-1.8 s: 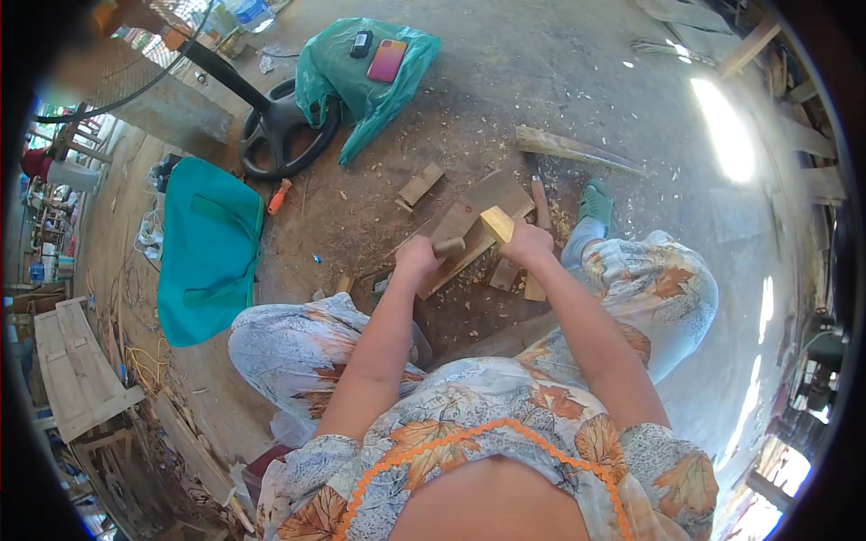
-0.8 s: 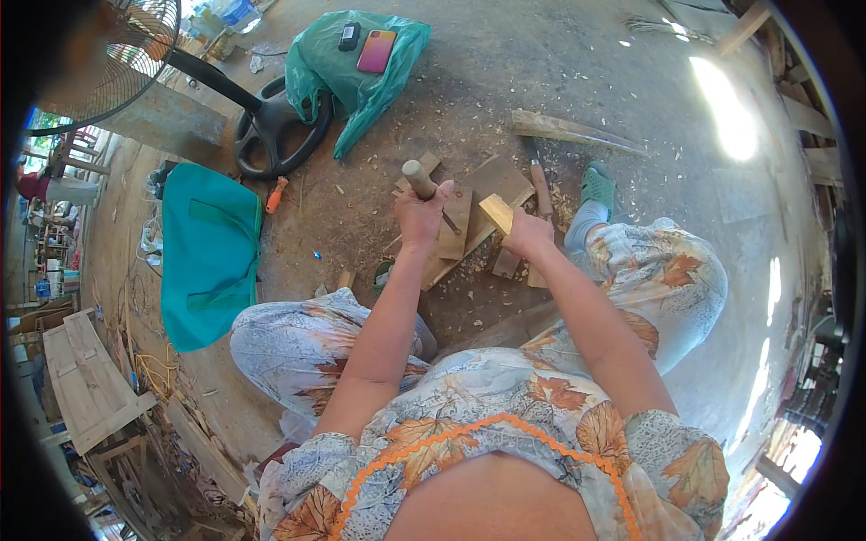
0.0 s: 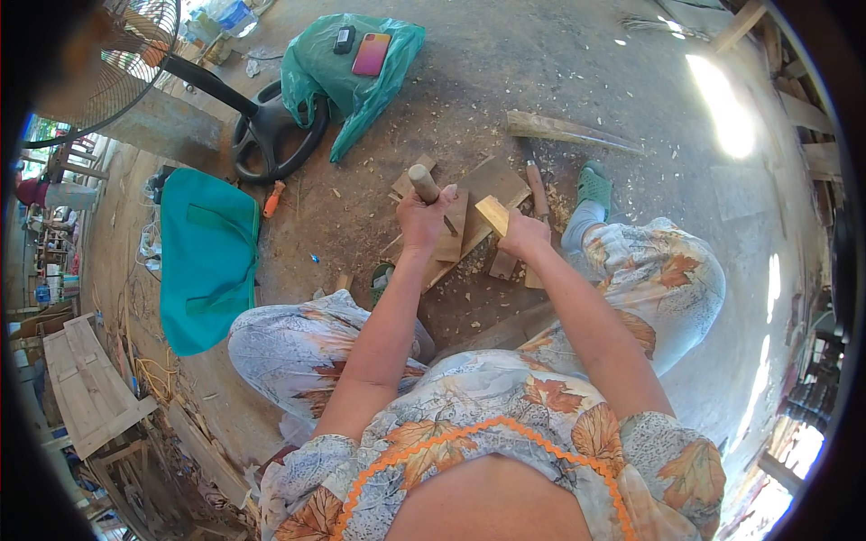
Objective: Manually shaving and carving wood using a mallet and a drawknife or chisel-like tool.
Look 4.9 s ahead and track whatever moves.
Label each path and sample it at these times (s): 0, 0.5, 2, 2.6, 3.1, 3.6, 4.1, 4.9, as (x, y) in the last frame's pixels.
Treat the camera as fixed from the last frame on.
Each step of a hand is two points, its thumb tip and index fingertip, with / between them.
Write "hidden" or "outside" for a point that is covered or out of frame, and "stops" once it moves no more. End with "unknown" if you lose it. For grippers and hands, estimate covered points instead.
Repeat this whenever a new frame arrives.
chisel with wooden handle: (434, 202) (438, 204) (435, 218) (374, 211) (432, 264) (416, 237) (423, 203) (428, 204)
yellow wooden block mallet: (498, 218) (498, 214) (436, 166) (501, 183) (488, 225) (478, 204) (492, 220) (493, 221)
left hand: (451, 187)/(441, 197) (459, 197)/(452, 205) (453, 205)/(448, 200) (380, 193)/(381, 203) (439, 271)/(440, 262) (433, 250)/(424, 240) (441, 195)/(433, 201) (447, 196)/(436, 203)
right hand: (509, 240)/(517, 222) (507, 237)/(515, 217) (447, 223)/(463, 181) (496, 210)/(515, 204) (490, 251)/(502, 236) (484, 231)/(499, 212) (503, 242)/(512, 226) (504, 244)/(512, 228)

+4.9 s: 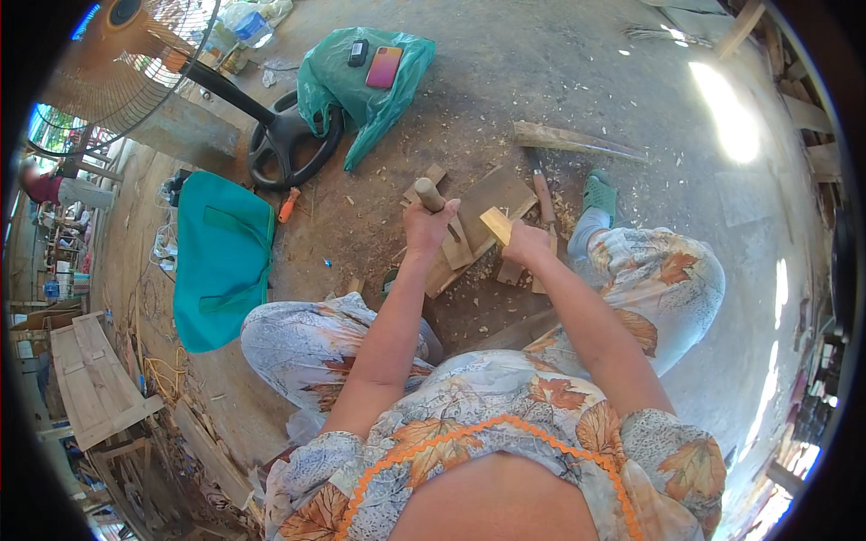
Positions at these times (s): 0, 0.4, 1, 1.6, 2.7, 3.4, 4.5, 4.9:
chisel with wooden handle: (438, 211) (447, 211) (444, 208) (441, 216) (423, 232) (427, 249) (429, 207) (431, 209)
yellow wooden block mallet: (501, 229) (501, 219) (445, 160) (435, 187) (493, 223) (480, 230) (496, 226) (496, 227)
left hand: (456, 203)/(446, 209) (464, 209)/(456, 214) (461, 216)/(455, 211) (454, 211)/(453, 206) (428, 238)/(424, 228) (440, 263)/(435, 254) (444, 192)/(436, 206) (446, 196)/(439, 205)
right hand: (511, 251)/(519, 236) (510, 243)/(521, 225) (457, 211)/(483, 173) (452, 231)/(468, 182) (499, 253)/(513, 230) (490, 252)/(501, 236) (506, 251)/(516, 231) (507, 250)/(517, 232)

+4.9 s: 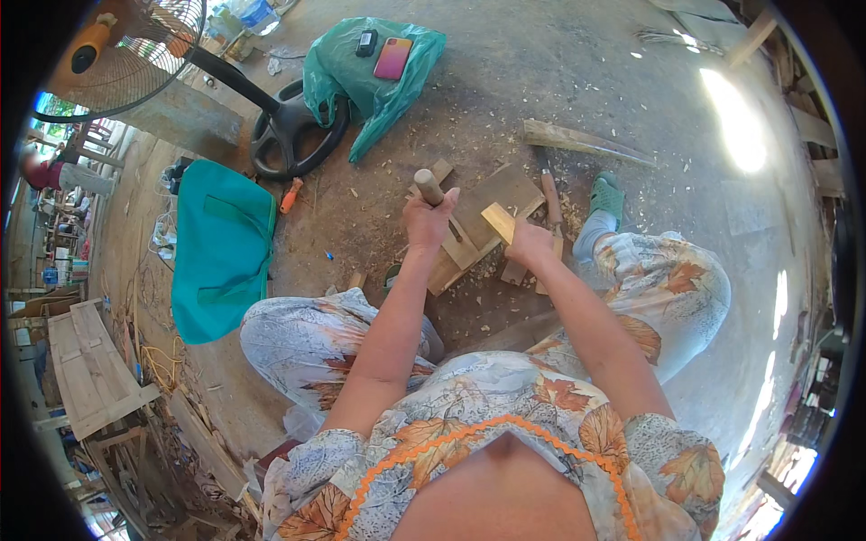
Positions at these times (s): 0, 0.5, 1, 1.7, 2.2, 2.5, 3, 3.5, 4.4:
chisel with wooden handle: (438, 204) (442, 199) (442, 200) (443, 201) (419, 207) (430, 235) (430, 236) (425, 196) (429, 201)
yellow wooden block mallet: (502, 225) (448, 151) (442, 184) (459, 170) (506, 242) (522, 233) stops
left hand: (454, 192)/(446, 201) (457, 201)/(449, 198) (467, 207)/(461, 196) (461, 206)/(455, 200) (433, 206)/(433, 193) (454, 242)/(463, 226) (449, 242)/(445, 221) (441, 181)/(429, 184) (445, 188)/(433, 191)
right hand: (513, 249)/(523, 231) (457, 203)/(477, 164) (467, 229)/(479, 182) (472, 222)/(500, 191) (519, 261)/(529, 243) (534, 253)/(543, 239) stops

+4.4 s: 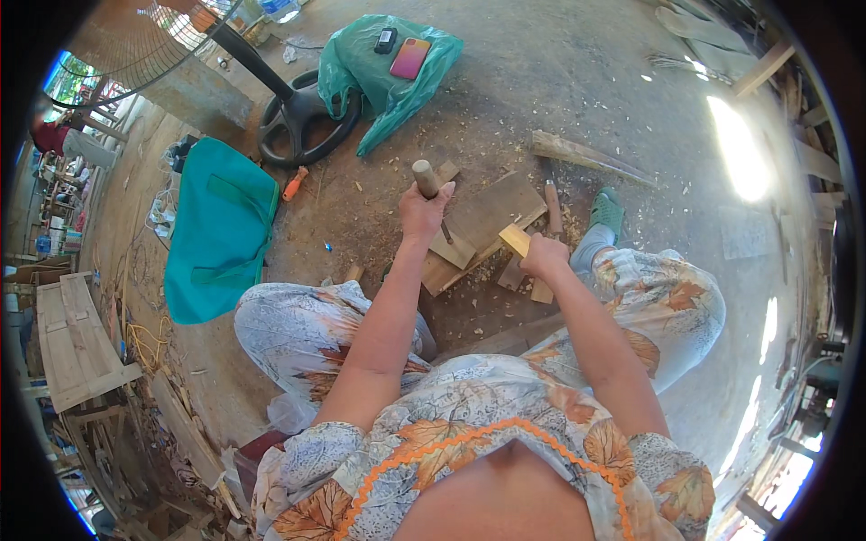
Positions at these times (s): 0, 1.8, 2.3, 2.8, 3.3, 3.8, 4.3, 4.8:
chisel with wooden handle: (434, 200) hidden (407, 217) (409, 228) (429, 245) (421, 192) (425, 193) (427, 194)
yellow wooden block mallet: (518, 242) (428, 173) (478, 181) (504, 254) (516, 243) stops
left hand: (451, 188)/(438, 191) (453, 210)/(447, 201) (415, 202)/(408, 205) (422, 225)/(430, 211) (439, 251)/(441, 228) (439, 181)/(428, 180) stops
right hand: (530, 263)/(539, 249) (457, 235)/(475, 201) (478, 219)/(502, 197) (510, 278)/(523, 264) (523, 263)/(535, 250) stops

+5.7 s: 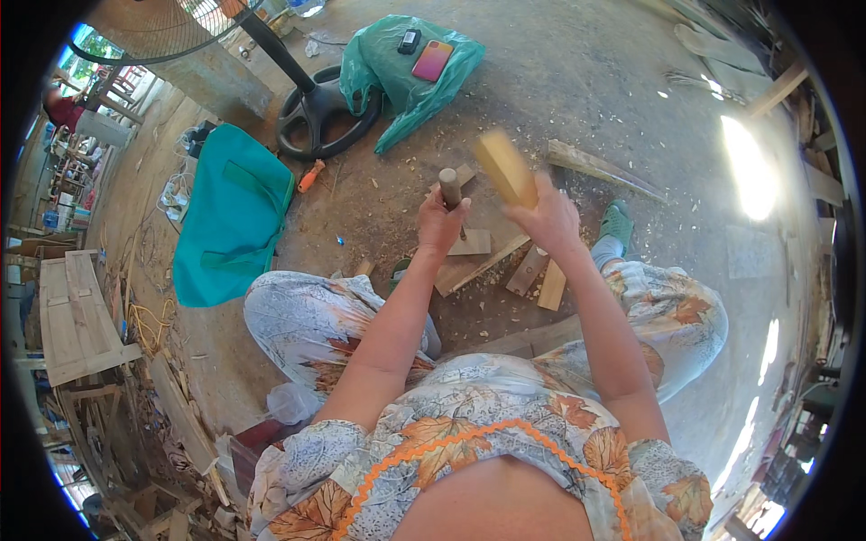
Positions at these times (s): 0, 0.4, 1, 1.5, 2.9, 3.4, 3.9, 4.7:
chisel with wooden handle: (453, 202) (453, 205) (450, 205) (454, 210) (435, 252) (439, 197) (449, 197) (456, 198)
yellow wooden block mallet: (509, 172) (465, 171) (456, 168) (473, 194) (538, 239) stops
left hand: (465, 204)/(456, 194) (467, 205)/(462, 192) (468, 207)/(462, 196) (468, 211)/(461, 199) (451, 263)/(443, 237) (461, 183)/(449, 189) (465, 178)/(456, 190) (472, 183)/(463, 197)
right hand: (509, 210)/(532, 187) (481, 220)/(501, 188) (473, 213)/(491, 180) (483, 222)/(500, 191) (546, 263)/(558, 249) stops

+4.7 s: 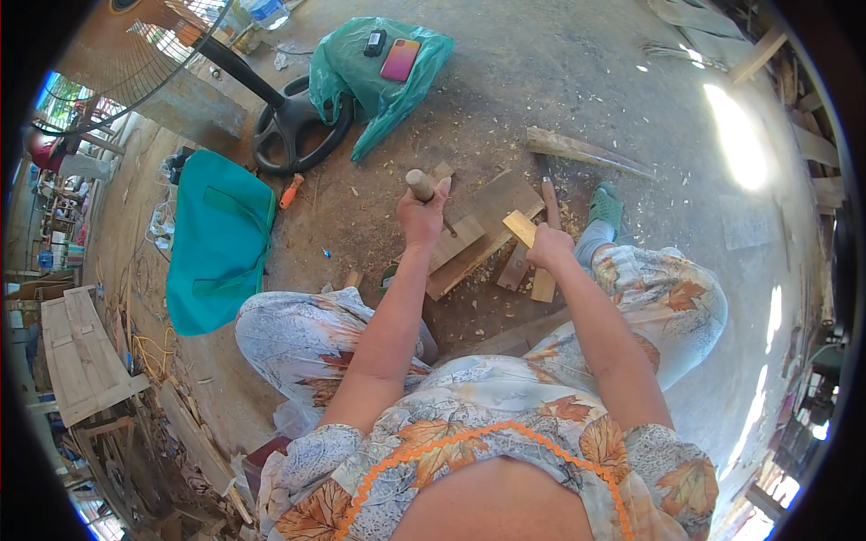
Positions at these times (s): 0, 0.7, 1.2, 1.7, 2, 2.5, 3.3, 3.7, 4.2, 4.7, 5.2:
chisel with wooden handle: (430, 200) (429, 201) (431, 200) (433, 198) (429, 201) (396, 236) (432, 265) (419, 263) (419, 197) (419, 200) (429, 198)
yellow wooden block mallet: (524, 230) (435, 182) (426, 156) (452, 178) (491, 186) (508, 229) (512, 228) (511, 228) (511, 228) (511, 229) (504, 212)
left hand: (445, 183)/(438, 198) (446, 189)/(441, 189) (441, 198)/(439, 194) (453, 197)/(445, 196) (443, 194)/(436, 198) (381, 214)/(387, 222) (463, 271)/(443, 251) (448, 251)/(424, 239) (432, 183)/(422, 184) (431, 183)/(422, 188) (444, 187)/(433, 184)
right hand: (535, 254)/(544, 239) (448, 215)/(463, 179) (436, 212)/(455, 173) (463, 218)/(489, 189) (488, 221)/(513, 203) (511, 256)/(526, 240) (519, 252)/(531, 237) (520, 253)/(530, 239) (520, 252)/(530, 236) (520, 254)/(531, 238) (510, 235)/(522, 216)

